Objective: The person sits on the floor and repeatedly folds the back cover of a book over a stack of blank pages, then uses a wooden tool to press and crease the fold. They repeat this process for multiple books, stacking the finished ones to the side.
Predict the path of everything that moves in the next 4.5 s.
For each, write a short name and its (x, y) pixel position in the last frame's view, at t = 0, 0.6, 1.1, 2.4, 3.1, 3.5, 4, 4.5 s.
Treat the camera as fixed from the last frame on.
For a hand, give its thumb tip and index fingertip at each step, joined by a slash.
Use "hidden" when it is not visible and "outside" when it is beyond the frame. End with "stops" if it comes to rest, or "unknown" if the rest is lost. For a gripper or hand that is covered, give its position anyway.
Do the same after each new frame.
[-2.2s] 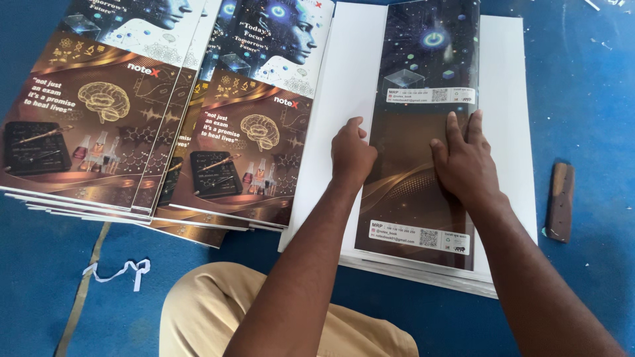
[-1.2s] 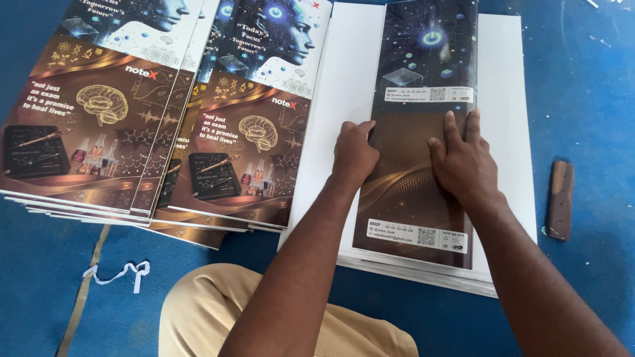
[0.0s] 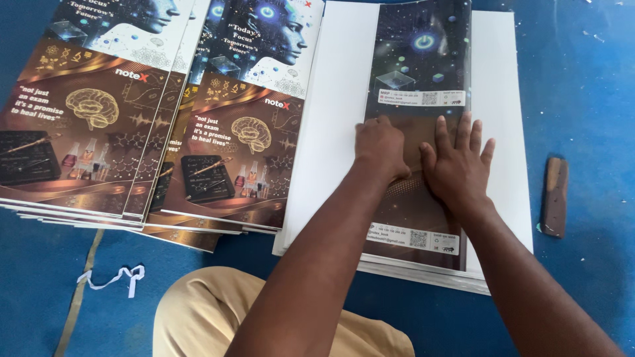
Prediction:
flat wooden creasing tool: (554, 196) (554, 196) (554, 196) (549, 199) (483, 143) (461, 157) (466, 137) (471, 115)
left hand: (407, 176)/(389, 141) (403, 177)/(405, 135) (402, 178)/(408, 124) (413, 185)/(408, 125) (416, 184)/(411, 122) (412, 187)/(412, 121) stops
right hand: (425, 146)/(443, 119) (423, 149)/(449, 122) (423, 144)/(457, 107) (545, 194)/(563, 195) (483, 147)/(473, 129) (463, 165)/(454, 141) (470, 144)/(460, 121) (474, 123)/(466, 102)

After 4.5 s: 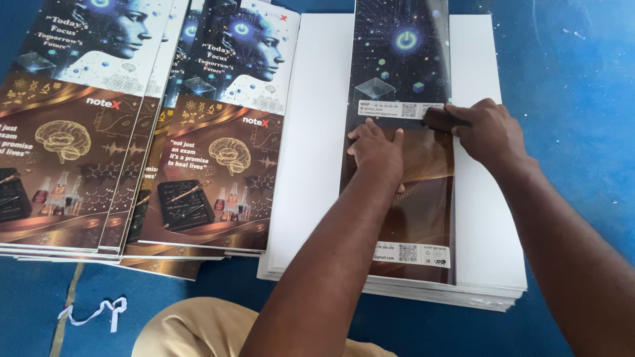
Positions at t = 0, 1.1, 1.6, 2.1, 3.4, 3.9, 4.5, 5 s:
flat wooden creasing tool: (453, 124) (447, 89) (451, 73) (451, 57) (455, 22) (455, 22) (449, 38) (446, 52)
right hand: (459, 129)/(450, 108) (452, 98)/(450, 76) (451, 82)/(450, 61) (452, 71)/(453, 48) (454, 35)/(464, 14) (453, 34)/(462, 12) (452, 51)/(449, 35) (449, 64)/(449, 43)

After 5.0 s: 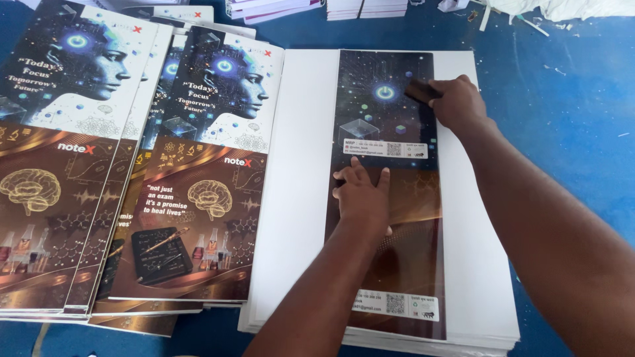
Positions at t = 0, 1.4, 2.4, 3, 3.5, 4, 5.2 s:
flat wooden creasing tool: (430, 96) (432, 139) (433, 173) (433, 194) (435, 210) (435, 226) (438, 272)
right hand: (433, 103)/(432, 82) (435, 145)/(429, 122) (438, 177)/(428, 154) (439, 198)/(426, 175) (441, 213)/(428, 189) (442, 229)/(429, 207) (445, 270)/(424, 253)

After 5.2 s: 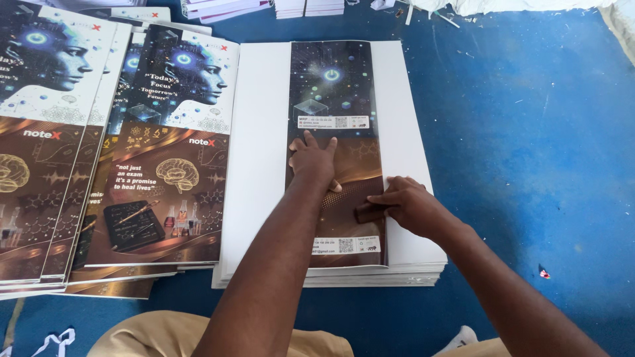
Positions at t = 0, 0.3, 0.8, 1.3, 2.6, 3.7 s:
flat wooden creasing tool: (379, 210) (380, 219) (385, 233) (387, 242) (451, 179) (451, 188)
right hand: (387, 212)/(369, 200) (389, 223)/(369, 210) (387, 233)/(370, 228) (394, 240)/(375, 235) (455, 183)/(465, 160) (374, 187)/(393, 177)

